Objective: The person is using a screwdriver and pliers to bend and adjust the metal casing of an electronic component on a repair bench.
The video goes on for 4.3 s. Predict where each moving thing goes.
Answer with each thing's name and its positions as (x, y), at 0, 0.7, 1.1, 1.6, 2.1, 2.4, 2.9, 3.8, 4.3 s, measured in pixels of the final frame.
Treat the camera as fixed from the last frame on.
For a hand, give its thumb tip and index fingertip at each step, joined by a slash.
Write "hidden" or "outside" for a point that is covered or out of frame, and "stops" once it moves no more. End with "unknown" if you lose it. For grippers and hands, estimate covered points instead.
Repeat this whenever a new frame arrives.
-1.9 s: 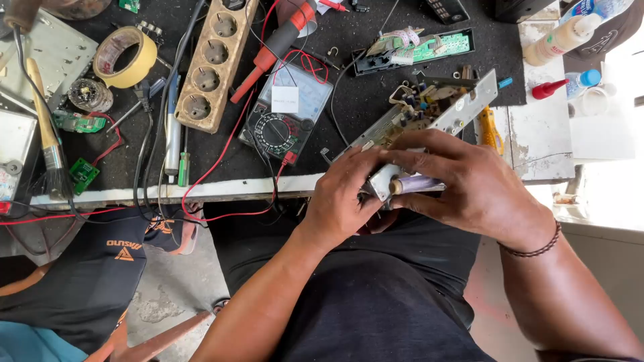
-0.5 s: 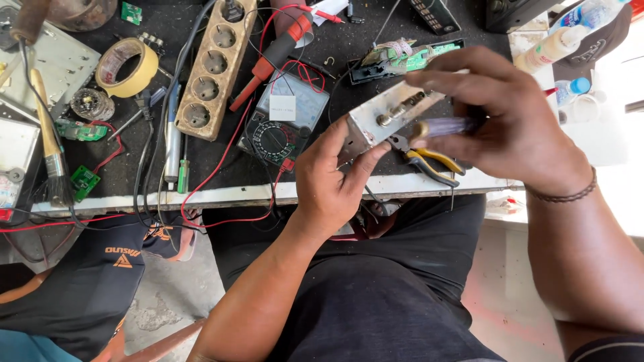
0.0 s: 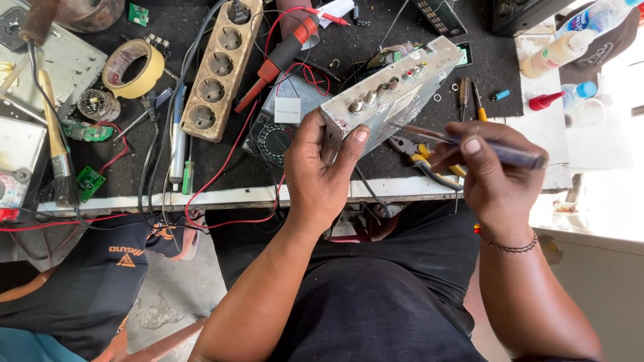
purple-handled screwdriver: (471, 146) (415, 161) (397, 151) (391, 144) (412, 143) (412, 138) (467, 105) (422, 134) (390, 137)
left hand: (360, 132)/(349, 113) (368, 119)/(348, 107) (374, 115)/(351, 113) (368, 103)/(346, 119) (372, 110)/(347, 123) (368, 108)/(346, 119) (369, 125)/(349, 128) (357, 109)/(339, 107) (376, 110)/(347, 103)
right hand: (467, 141)/(454, 128) (407, 178)/(407, 148) (385, 174)/(394, 146) (384, 161)/(391, 134) (402, 159)/(402, 133) (406, 154)/(405, 127) (453, 114)/(433, 88) (428, 149)/(429, 131) (392, 160)/(401, 132)

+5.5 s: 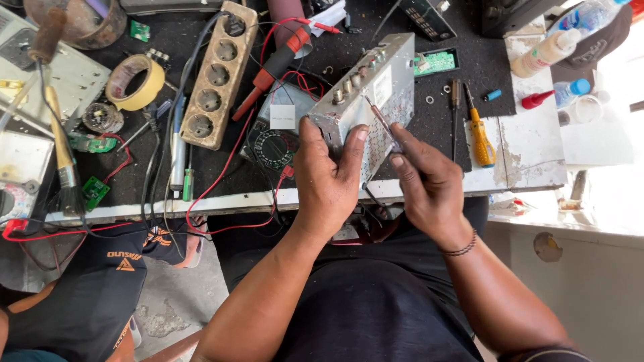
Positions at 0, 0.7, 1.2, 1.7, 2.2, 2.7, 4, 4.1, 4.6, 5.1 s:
metal casing with circuit boards: (368, 105) (373, 107) (409, 152) (420, 158) (415, 124) (426, 132) (447, 138) (447, 138) (450, 137) (453, 145)
purple-handled screwdriver: (388, 131) (402, 141) (487, 169) (494, 153) (493, 144) (482, 160) (475, 171) (476, 166) (481, 167) (490, 179)
left hand: (367, 131)/(340, 126) (352, 145)/(342, 126) (407, 188)/(404, 145) (425, 182)/(423, 150) (426, 176)/(398, 106) (458, 170)/(428, 115) (489, 191)/(492, 120) (491, 188)/(495, 118) (497, 197)/(495, 122) (464, 162)/(507, 134)
right hand: (398, 153)/(394, 121) (410, 170)/(404, 137) (428, 186)/(441, 125) (445, 187)/(432, 135) (435, 160)/(444, 115) (490, 183)/(479, 150) (486, 205)/(488, 173) (490, 201)/(492, 168) (503, 205)/(498, 171) (537, 218)/(516, 175)

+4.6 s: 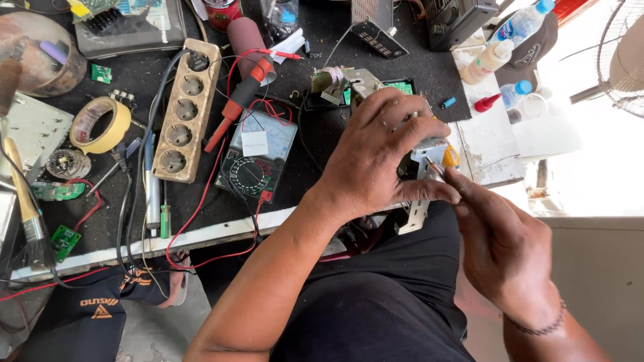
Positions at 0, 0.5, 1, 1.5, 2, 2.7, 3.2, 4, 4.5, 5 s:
metal casing with circuit boards: (406, 149) (410, 156) (415, 164) (415, 169) (421, 164) (411, 157) (411, 156) (397, 165) (367, 156) (317, 162)
purple-handled screwdriver: (440, 172) (449, 183) (459, 203) (456, 208) (462, 203) (483, 200) (484, 199) (471, 204) (413, 207) (398, 156)
left hand: (455, 199)/(443, 132) (421, 171)/(455, 142) (422, 203)/(459, 170) (421, 222)/(457, 180) (436, 206)/(465, 169) (423, 203)/(453, 158) (418, 198)/(446, 162) (405, 223)/(438, 176) (373, 217)/(369, 151) (306, 211)/(276, 167)
right hand: (464, 205)/(455, 175) (494, 214)/(470, 177) (507, 226)/(470, 190) (504, 224)/(470, 196) (518, 244)/(482, 205) (415, 209)/(426, 207) (411, 211)/(420, 199) (445, 223)/(449, 189) (384, 238)/(394, 185) (371, 182)/(376, 146)

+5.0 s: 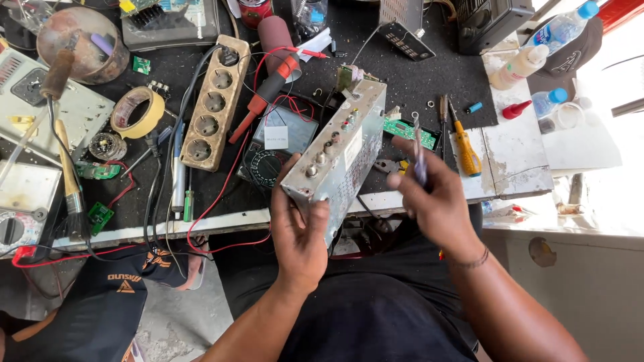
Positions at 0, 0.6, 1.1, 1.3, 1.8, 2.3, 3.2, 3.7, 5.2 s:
metal casing with circuit boards: (336, 156) (333, 156) (364, 165) (366, 162) (361, 157) (360, 157) (362, 162) (361, 165) (355, 153)
purple-handled screwdriver: (419, 156) (431, 92) (422, 131) (420, 129) (439, 88) (380, 159) (375, 141) (376, 139) (397, 127)
left hand: (323, 203)/(297, 159) (294, 192)/(279, 169) (325, 189)/(313, 159) (329, 183)/(317, 157) (313, 159)/(309, 147) (315, 146)/(310, 141) (321, 150)/(319, 143) (324, 150)/(322, 146) (312, 143)/(309, 139)
right hand: (389, 180)/(397, 145) (420, 98)/(405, 108) (411, 176)/(394, 123) (408, 174)/(399, 130) (449, 111)/(433, 77) (389, 173)/(382, 148) (402, 161)/(379, 138) (409, 153)/(383, 140) (422, 156)/(405, 128)

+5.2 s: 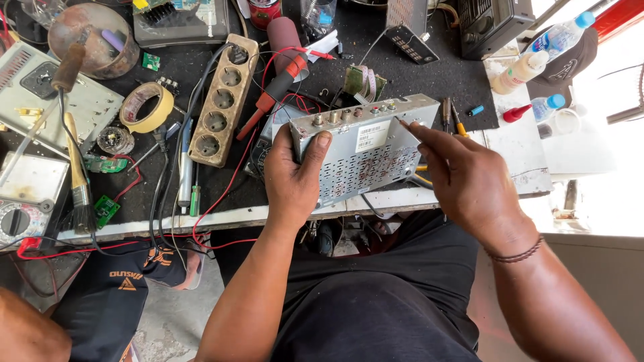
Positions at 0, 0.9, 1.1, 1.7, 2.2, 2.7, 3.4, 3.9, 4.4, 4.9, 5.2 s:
metal casing with circuit boards: (364, 149) (366, 147) (369, 148) (385, 154) (379, 186) (385, 201) (399, 182) (400, 184) (405, 188) (391, 182) (386, 179)
purple-handled screwdriver: (406, 125) (422, 126) (429, 144) (473, 181) (439, 205) (437, 213) (450, 211) (447, 207) (457, 208) (443, 196) (436, 195)
left hand: (323, 138)/(320, 135) (333, 148)/(314, 158) (338, 157)/(329, 144) (360, 203)/(345, 166) (396, 225)/(400, 209) (391, 275)/(402, 241) (369, 224)/(358, 193) (368, 223)/(368, 206) (370, 226)/(375, 213) (359, 218)/(343, 182) (363, 201)/(343, 176)
right hand: (429, 153)/(413, 126) (440, 137)/(426, 118) (447, 162)/(429, 136) (425, 188)/(436, 152) (411, 240)/(411, 161) (413, 233)/(429, 187) (417, 233)/(446, 178) (416, 233)/(425, 189) (426, 235)/(432, 196) (415, 228)/(424, 180) (408, 219)/(417, 169)

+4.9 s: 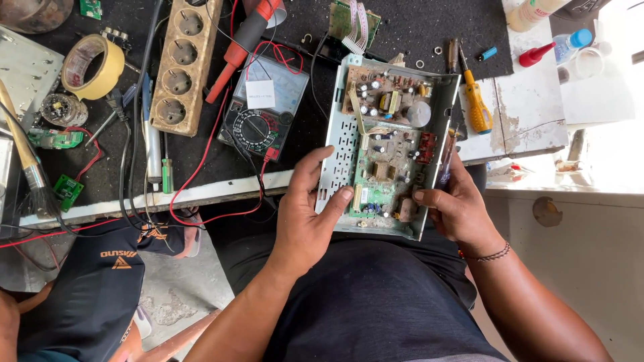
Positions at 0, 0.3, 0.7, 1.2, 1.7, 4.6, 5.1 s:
metal casing with circuit boards: (387, 147) (383, 144) (379, 136) (368, 132) (368, 146) (355, 153) (355, 149)
purple-handled screwdriver: (447, 161) (439, 160) (447, 153) (459, 142) (462, 137) hidden hidden
left hand: (350, 191)/(331, 149) (356, 170)/(333, 141) (361, 151)/(348, 140) (348, 147)/(335, 136) (347, 157)/(337, 145) (320, 151)/(325, 141) (321, 146)/(327, 141)
right hand: (415, 196)/(426, 142) (406, 188)/(418, 130) (414, 171)/(433, 115) (441, 159)/(448, 131) (433, 152)/(440, 129) outside unknown

